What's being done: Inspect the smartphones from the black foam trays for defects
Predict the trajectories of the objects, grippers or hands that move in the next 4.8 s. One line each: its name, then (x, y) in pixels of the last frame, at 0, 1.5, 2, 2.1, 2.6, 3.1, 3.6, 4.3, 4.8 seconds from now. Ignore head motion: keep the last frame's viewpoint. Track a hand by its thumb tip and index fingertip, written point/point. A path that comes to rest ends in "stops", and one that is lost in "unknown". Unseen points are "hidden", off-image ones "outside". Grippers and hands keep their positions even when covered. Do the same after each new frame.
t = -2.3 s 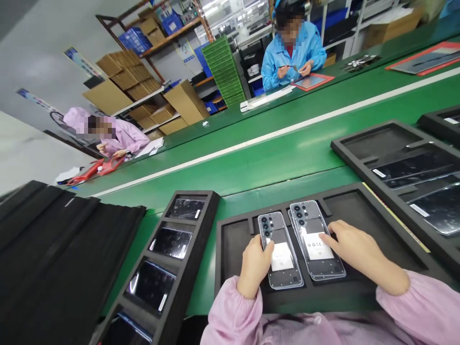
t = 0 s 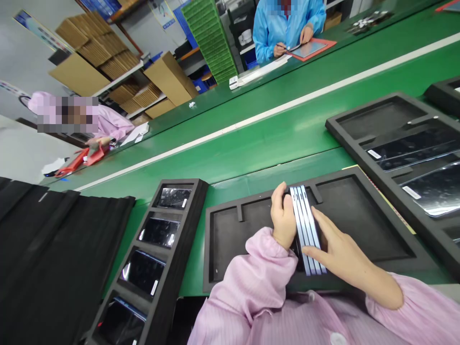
light blue smartphone: (308, 231) (307, 233) (300, 229) (301, 229) (302, 231) (300, 236) (301, 236) (339, 215) (257, 258)
light blue smartphone: (313, 230) (312, 232) (306, 231) (307, 231) (307, 231) (322, 223) (324, 222) (323, 241) (323, 241)
light blue smartphone: (303, 232) (301, 233) (296, 231) (297, 231) (298, 232) (294, 235) (295, 234) (284, 239) (284, 239)
light blue smartphone: (298, 233) (297, 236) (292, 239) (293, 238) (295, 236) (291, 238) (291, 238) (280, 251) hidden
left hand: (289, 192)/(287, 185) (294, 186)/(298, 187) (291, 186)/(296, 188) (291, 186)/(296, 188) (291, 186)/(291, 190) (286, 189)/(286, 192) (286, 189)/(286, 192) (284, 204)/(270, 191) (241, 241)/(261, 213)
right hand: (305, 242)/(305, 205) (335, 247)/(336, 253) (316, 259)/(323, 259) (317, 259)/(324, 259) (317, 257)/(325, 261) (341, 253)/(331, 256) (309, 274)/(307, 247) (372, 242)/(358, 230) (271, 298)/(287, 312)

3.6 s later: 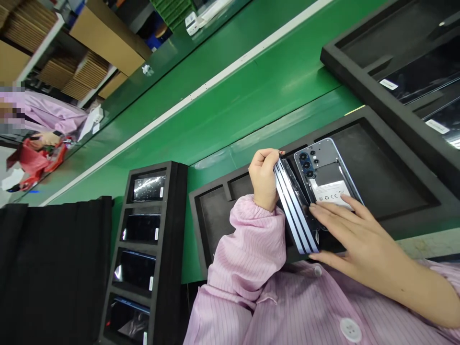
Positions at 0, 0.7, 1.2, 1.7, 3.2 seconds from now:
light blue smartphone: (300, 205) (356, 170) (240, 258) (237, 261) (234, 266)
light blue smartphone: (295, 207) (295, 196) stops
light blue smartphone: (290, 209) (277, 228) hidden hidden hidden
left hand: (277, 151)/(277, 155) (276, 171)/(255, 157) (191, 252)/(244, 189) (188, 262)/(246, 202) (189, 255)/(245, 202)
right hand: (315, 249)/(309, 216) (410, 201)/(385, 186) (267, 318)/(294, 327) (260, 319)/(289, 322) outside

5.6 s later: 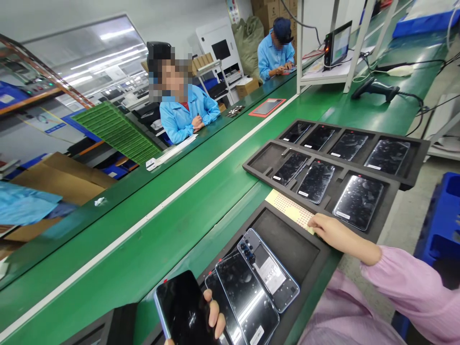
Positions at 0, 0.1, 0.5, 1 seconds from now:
light blue smartphone: hidden (187, 317) (189, 332) outside
yellow sticker sheet: (291, 210) (290, 211) (287, 223) (287, 223)
right hand: (315, 227)/(311, 231) (314, 228)/(310, 230) (266, 320)/(261, 317) outside

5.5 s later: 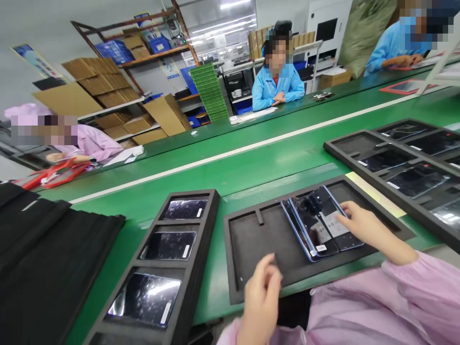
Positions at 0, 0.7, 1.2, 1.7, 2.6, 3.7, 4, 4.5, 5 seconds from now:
light blue smartphone: (336, 217) (325, 219) (328, 217) (328, 213) (326, 215) (354, 225) (357, 230) stops
light blue smartphone: (313, 225) (318, 228) (324, 230) (325, 229) (321, 225) (355, 245) (360, 252) (363, 254) (362, 249)
light blue smartphone: (299, 232) (319, 218) (321, 213) (320, 207) (321, 212) (368, 229) (373, 234) stops
left hand: (275, 259)/(273, 249) (314, 198)/(300, 188) (310, 192)/(305, 189) (309, 191)/(305, 191) (309, 192)/(304, 188) (346, 231)/(344, 226) (353, 235)/(347, 229) (353, 237)/(347, 230) (350, 234)/(345, 231)
right hand: (336, 214)/(335, 210) (313, 195)/(305, 189) (314, 191)/(301, 191) (312, 194)/(300, 191) (329, 209)/(315, 186) (369, 232)/(362, 220) (370, 233)/(365, 224) (373, 235)/(365, 226) (371, 240)/(364, 224)

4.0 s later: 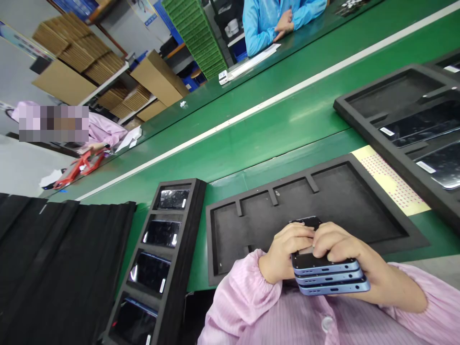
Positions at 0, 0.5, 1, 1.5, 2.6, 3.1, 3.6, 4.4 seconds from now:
light blue smartphone: (325, 263) (326, 262) (327, 257) (313, 243) (313, 244) (312, 245) (312, 244) (322, 247)
light blue smartphone: (329, 278) (332, 280) (334, 273) (310, 261) (310, 262) (309, 262) (309, 261) (328, 255)
light blue smartphone: (333, 288) (335, 291) (335, 285) (324, 276) (325, 276) (324, 277) (324, 276) (328, 276)
yellow sticker sheet: (390, 180) (390, 180) (390, 180) (380, 181) (380, 181) (381, 181) (384, 181) (374, 176)
left hand: (320, 263)/(319, 250) (320, 265)/(319, 251) (317, 262)/(317, 250) (300, 259)/(309, 242) (305, 250)/(312, 240) (304, 251)/(311, 241) (304, 251)/(310, 240) (320, 257)/(316, 242)
right hand: (333, 283)/(333, 266) (337, 286)/(332, 268) (332, 291)/(329, 266) (392, 167)/(384, 171) (364, 156)/(358, 164) (364, 156)/(358, 163) (366, 155)/(360, 164) (327, 244)/(340, 256)

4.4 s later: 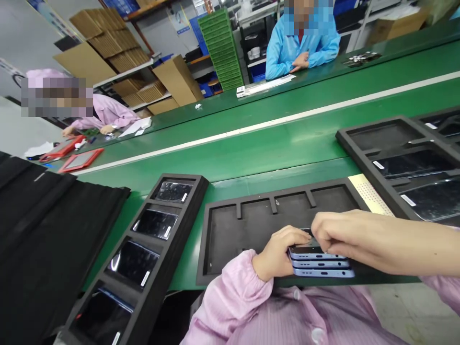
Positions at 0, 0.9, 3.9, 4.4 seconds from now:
left hand: (314, 262)/(311, 249) (309, 260)/(308, 254) outside unknown
right hand: (325, 245)/(335, 257) (335, 249)/(307, 261) unknown

